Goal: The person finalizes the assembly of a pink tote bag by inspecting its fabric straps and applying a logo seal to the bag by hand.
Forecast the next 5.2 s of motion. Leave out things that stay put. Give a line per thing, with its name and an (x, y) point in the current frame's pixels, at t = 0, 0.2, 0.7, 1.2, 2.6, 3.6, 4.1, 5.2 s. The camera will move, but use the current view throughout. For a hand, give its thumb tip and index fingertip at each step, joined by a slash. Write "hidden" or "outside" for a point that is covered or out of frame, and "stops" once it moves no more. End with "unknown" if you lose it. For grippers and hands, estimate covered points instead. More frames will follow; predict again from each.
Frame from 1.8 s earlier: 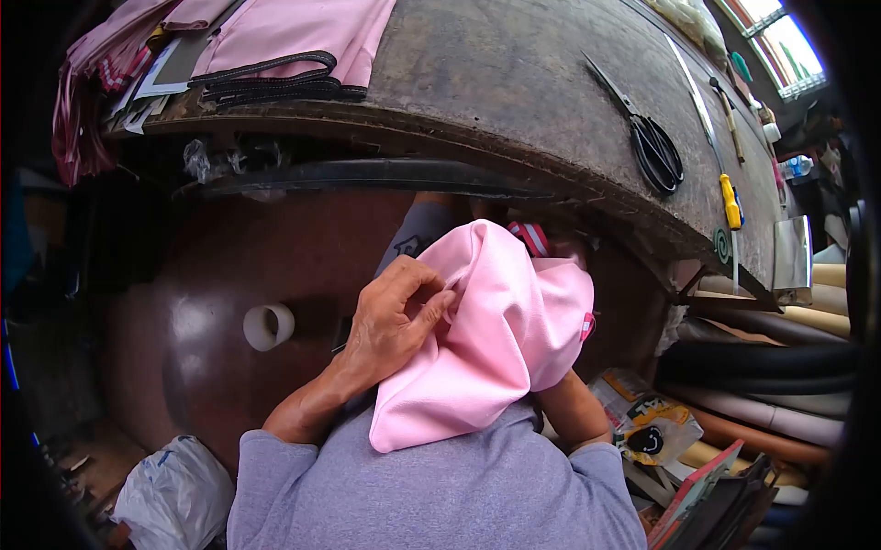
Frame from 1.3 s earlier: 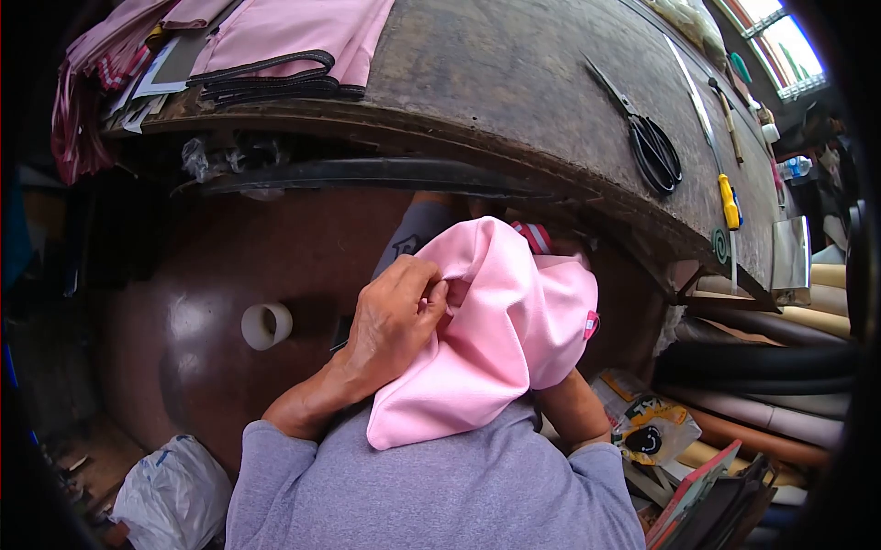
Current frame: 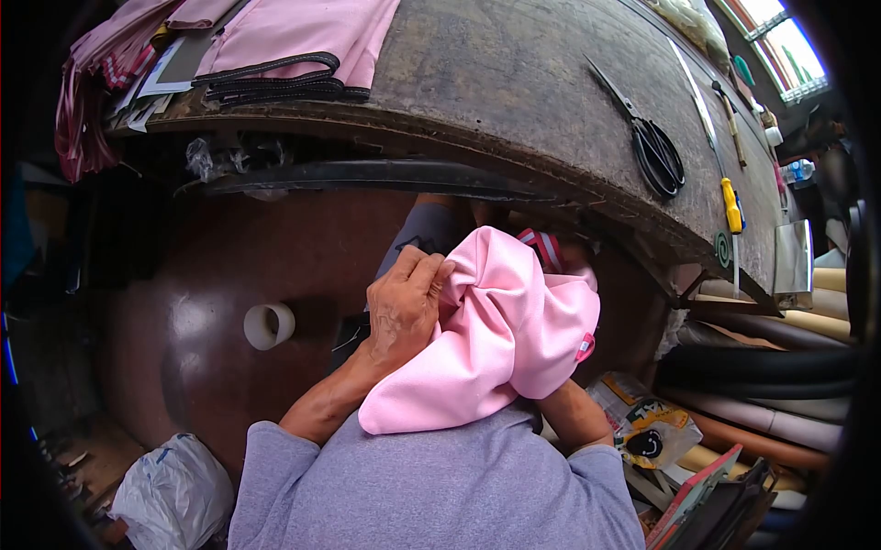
pink tote bag with striped straps: (491, 333) (491, 333) (493, 350) (500, 331) (507, 329) (474, 292) (475, 303) (524, 330)
left hand: (452, 269)/(445, 262) (451, 272)/(446, 264) (443, 260)/(433, 266) (464, 272)/(467, 274) (463, 284)/(455, 258) (400, 143)/(418, 138) (451, 166)/(458, 162) (531, 240)/(544, 213)
right hand: (494, 303)/(496, 264) (496, 295)/(487, 260) (502, 306)/(482, 280) (504, 299)/(482, 270) (484, 313)/(462, 267) (518, 296)/(516, 263) (605, 303)/(610, 270) (577, 230)/(562, 211)

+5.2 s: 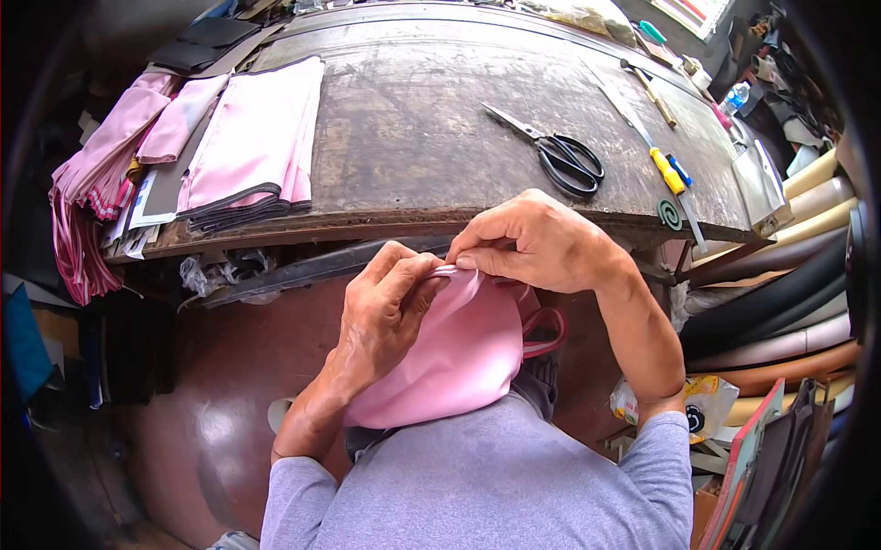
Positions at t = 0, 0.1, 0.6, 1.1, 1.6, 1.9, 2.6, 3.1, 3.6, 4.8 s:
pink tote bag with striped straps: (454, 351) (456, 351) (449, 350) (446, 348) (446, 354) (452, 346) (478, 274) (466, 250) (429, 236) (438, 240)
left hand: (442, 282)/(441, 260) (441, 282)/(442, 261) (438, 278)/(433, 263) (432, 283)/(425, 260) (433, 278)/(439, 254) (435, 281)/(433, 250) (390, 312)/(393, 276) (331, 236)/(335, 226) (273, 156)/(274, 154) (104, 189)/(92, 146)
right hand: (467, 264)/(456, 253) (467, 263)/(458, 255) (461, 270)/(451, 246) (451, 266)/(447, 250) (449, 274)/(448, 256) (456, 265)/(455, 254) (596, 154)/(584, 161) (642, 129)/(630, 133) (599, 157)/(596, 150) (683, 158)/(716, 154)

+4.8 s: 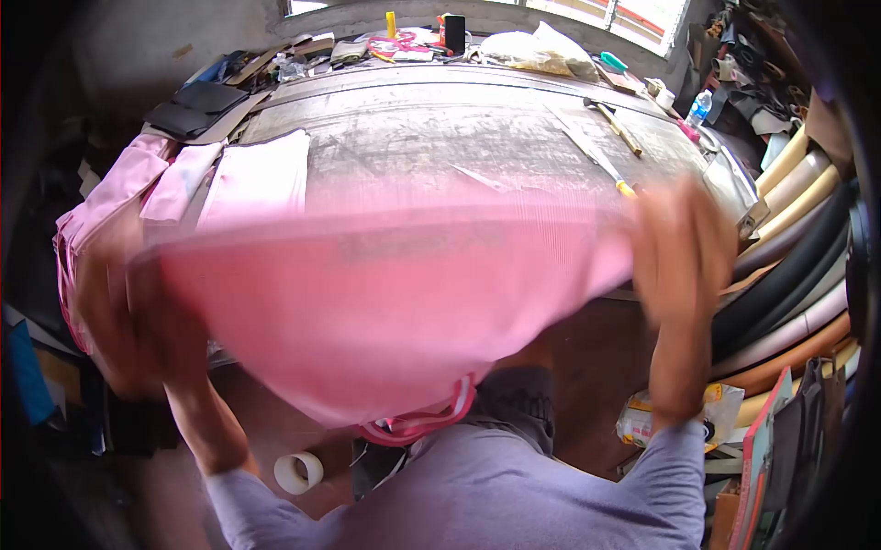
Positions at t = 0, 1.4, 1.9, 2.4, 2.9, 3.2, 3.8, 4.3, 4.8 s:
pink tote bag with striped straps: (392, 302) (388, 191) (403, 204) (407, 212) (387, 221) (386, 211) (402, 176) (402, 181) (392, 196)
left hand: (148, 262)/(131, 225) (325, 214)/(326, 196) (331, 278)/(332, 257) (393, 342)/(403, 338) (394, 351)/(399, 349) (399, 346)/(406, 327) (426, 249)/(418, 227) (428, 246)/(431, 216) (380, 303)/(380, 272)
right hand: (607, 200)/(634, 191) (452, 222)/(450, 198) (497, 236)/(494, 208) (463, 331)/(462, 293) (472, 253)/(420, 206) (443, 205)/(427, 184) (464, 154)/(457, 145) (465, 184)/(445, 162) (492, 242)/(470, 205)

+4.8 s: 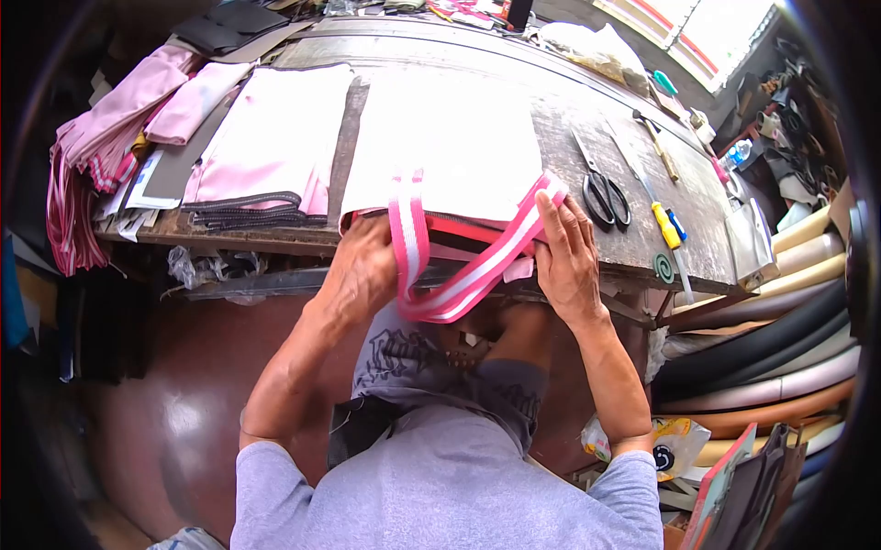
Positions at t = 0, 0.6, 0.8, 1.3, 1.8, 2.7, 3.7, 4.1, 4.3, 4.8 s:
pink tote bag with striped straps: (443, 158) (456, 166) (456, 166) (513, 179) (476, 173) (473, 167) (465, 172) (469, 172) (469, 172) (462, 173)
green spiral coil: (663, 268) (663, 268) (663, 268) (662, 269) (670, 274) (590, 211) (547, 222) (558, 214) (538, 211) (527, 221)
left hand: (408, 272)/(416, 239) (483, 263)/(474, 222) (449, 274)/(445, 240) (407, 275)/(431, 252) (491, 282)/(511, 255) (508, 222)/(512, 212) (515, 220)/(519, 209) (477, 287)/(455, 275) (492, 234)/(489, 214) (494, 217)/(492, 208)
right hand: (543, 234)/(539, 192) (531, 347)/(523, 300) (559, 372)/(545, 331) (676, 263)/(678, 258) (679, 272)/(686, 269) (606, 208)/(609, 185) (559, 213)/(558, 194) (570, 210)/(573, 187) (553, 209)/(557, 186) (539, 215)/(543, 192)

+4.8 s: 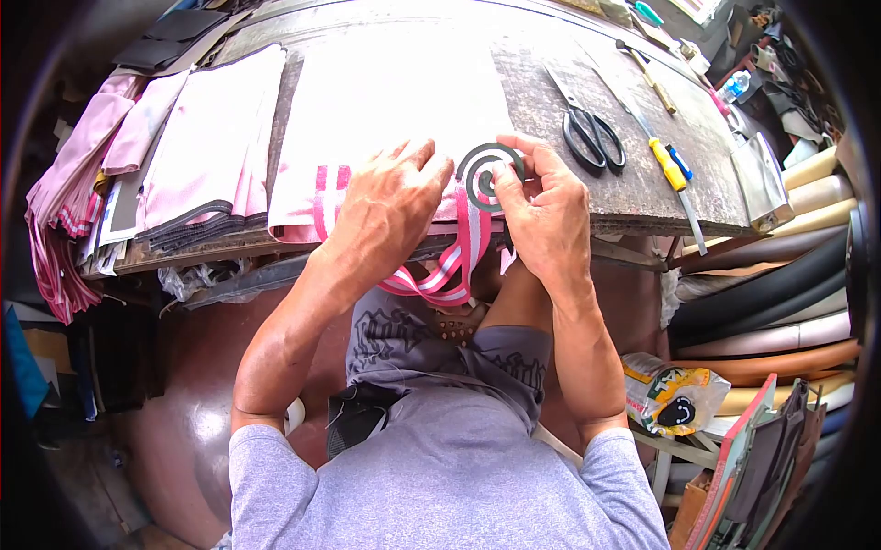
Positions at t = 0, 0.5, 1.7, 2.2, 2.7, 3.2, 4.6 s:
pink tote bag with striped straps: (392, 135) (392, 133) (385, 129) (377, 132) stops
green spiral coil: (491, 177) (492, 180) (377, 190) (369, 195) (377, 190) (370, 190) (369, 187)
left hand: (443, 181)/(440, 169) (448, 186)/(437, 182) (340, 174)/(336, 164) (339, 179)/(336, 171) (248, 193)/(257, 216) (299, 232)/(307, 181) (305, 218)/(304, 193)
right hand: (498, 169)/(501, 140) (502, 173)/(501, 145) (390, 192)/(408, 161) (379, 194)/(399, 165) (390, 190)/(408, 158) (388, 189)/(401, 158) (389, 181)/(393, 154)

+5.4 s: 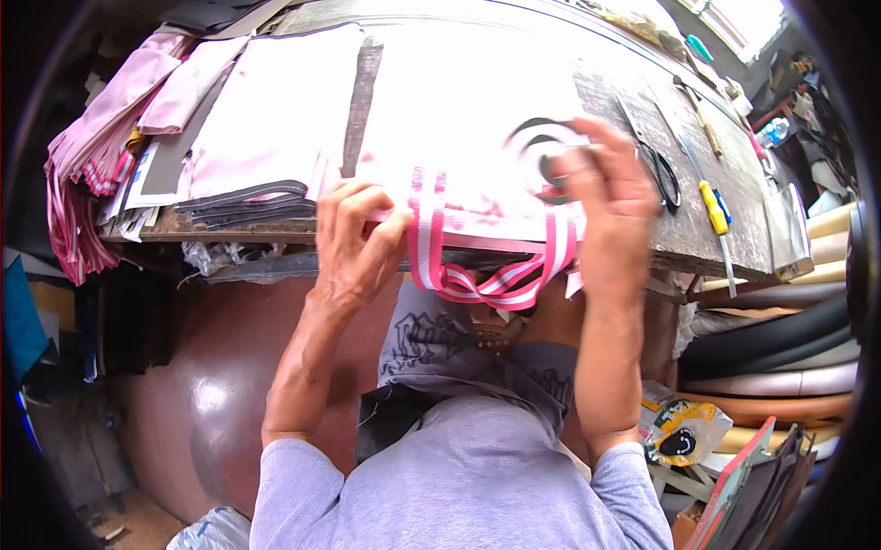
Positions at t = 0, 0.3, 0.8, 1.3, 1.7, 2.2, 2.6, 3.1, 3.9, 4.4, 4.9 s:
pink tote bag with striped straps: (465, 140) (488, 145) (524, 156) (518, 158) (518, 158) (484, 168) (489, 170) (514, 166) (519, 166) (517, 164) (511, 165)
green spiral coil: (548, 161) (674, 183) (664, 194) (663, 193) (669, 205) (650, 285) (649, 301) (643, 308) (634, 305) (636, 302) (654, 294)
left hand: (401, 227)/(410, 211) (439, 285)/(454, 260) (510, 444)/(520, 379) (361, 20)/outside (591, 304)/(576, 276) (594, 300)/(588, 273) (614, 316)/(604, 270) (612, 299)/(609, 262) (615, 295)/(611, 262) (611, 291)/(606, 264) (602, 281)/(599, 272)
right hand: (566, 155)/(565, 121) (686, 184)/(688, 166) (676, 193)/(677, 175) (674, 195)/(675, 178) (682, 206)/(683, 188) (669, 275)/(668, 248) (669, 298)/(669, 267) (660, 304)/(661, 280) (650, 302)/(653, 280) (655, 300)/(657, 279) (670, 303)/(672, 289)

